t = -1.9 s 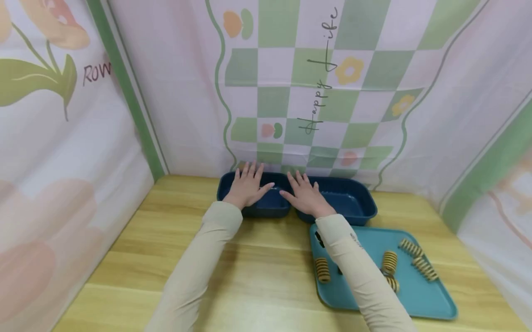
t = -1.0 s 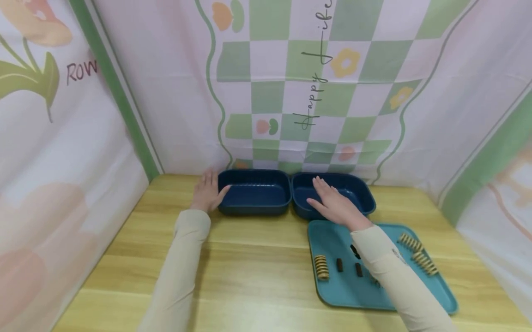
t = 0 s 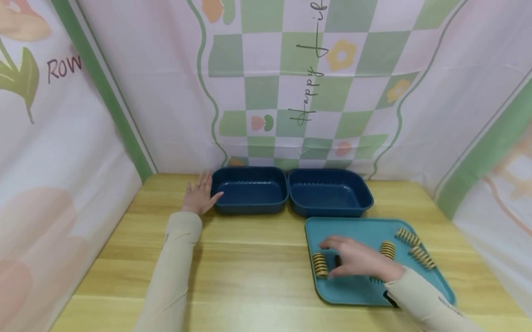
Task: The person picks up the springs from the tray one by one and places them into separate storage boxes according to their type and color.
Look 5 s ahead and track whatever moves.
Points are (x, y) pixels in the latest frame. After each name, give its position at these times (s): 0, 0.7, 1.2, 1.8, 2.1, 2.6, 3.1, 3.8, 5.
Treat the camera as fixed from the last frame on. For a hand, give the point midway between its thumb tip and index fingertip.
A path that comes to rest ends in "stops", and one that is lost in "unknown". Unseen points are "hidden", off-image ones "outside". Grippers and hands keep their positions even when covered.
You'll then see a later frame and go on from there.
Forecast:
yellow coil spring: (320, 266) (319, 264) (319, 263) (322, 262) (318, 251) (304, 242) (303, 218) (309, 182) (299, 192)
right hand: (334, 261) (328, 263) (328, 264) (330, 263) (324, 252) (310, 244) (311, 219) (317, 183) (309, 195)

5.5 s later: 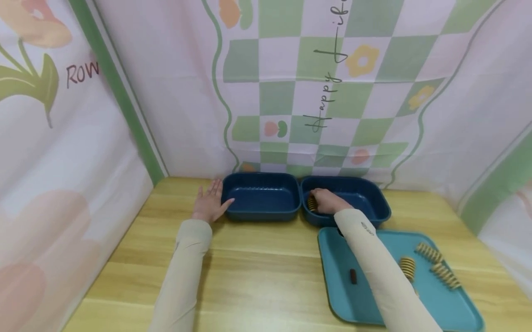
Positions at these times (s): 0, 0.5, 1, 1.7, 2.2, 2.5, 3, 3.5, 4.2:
right hand: (323, 203) (337, 199) (373, 212) (396, 243) (413, 263) (413, 268) stops

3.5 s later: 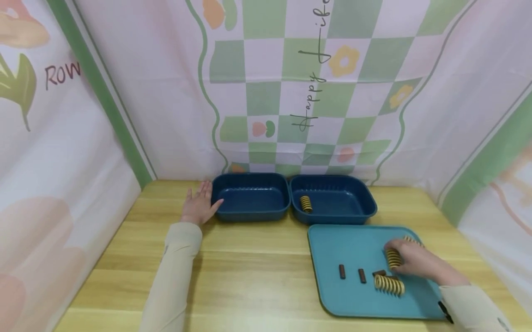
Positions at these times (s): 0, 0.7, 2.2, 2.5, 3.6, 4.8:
yellow coil spring: (394, 259) (395, 260) (347, 212) (341, 206) (320, 191) (314, 202)
right hand: (398, 262) (398, 262) (356, 212) (350, 204) (327, 192) (322, 203)

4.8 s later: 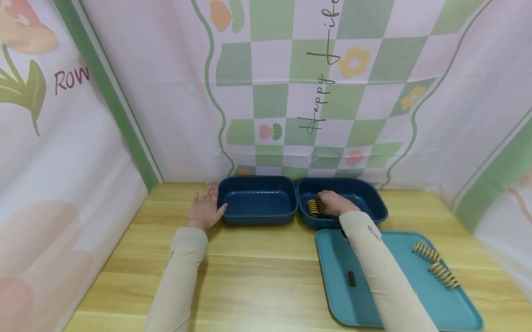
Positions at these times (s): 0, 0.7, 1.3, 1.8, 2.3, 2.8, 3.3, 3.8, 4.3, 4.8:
yellow coil spring: (426, 252) (426, 252) (426, 252) (426, 252) (426, 252) (426, 252) (423, 249) (423, 248) (412, 244) (369, 229)
right hand: (331, 206) (326, 206) (345, 198) (380, 205) (415, 227) (433, 247) (431, 254) (430, 253) (418, 248) (375, 233)

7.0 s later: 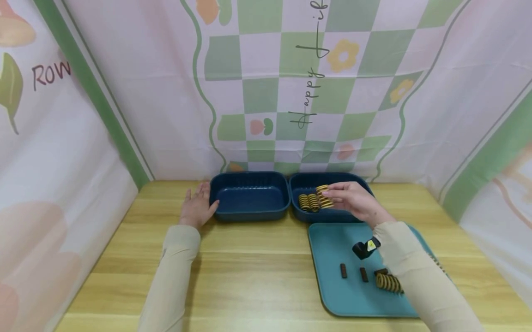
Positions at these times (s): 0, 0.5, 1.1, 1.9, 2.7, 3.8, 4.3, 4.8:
right hand: (335, 192) (337, 184) (337, 197) (334, 198) (357, 202) (400, 283) (396, 283) (395, 286)

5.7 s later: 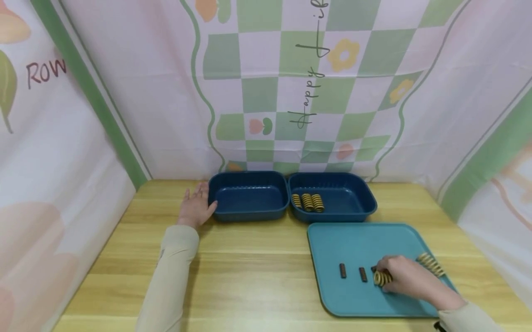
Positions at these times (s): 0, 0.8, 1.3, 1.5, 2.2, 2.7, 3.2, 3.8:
yellow coil spring: (383, 278) (349, 256) (317, 232) (312, 224) (321, 189) (327, 194) (328, 202) (324, 202)
right hand: (391, 284) (353, 253) (326, 227) (323, 221) (330, 185) (333, 193) (337, 199) (336, 201)

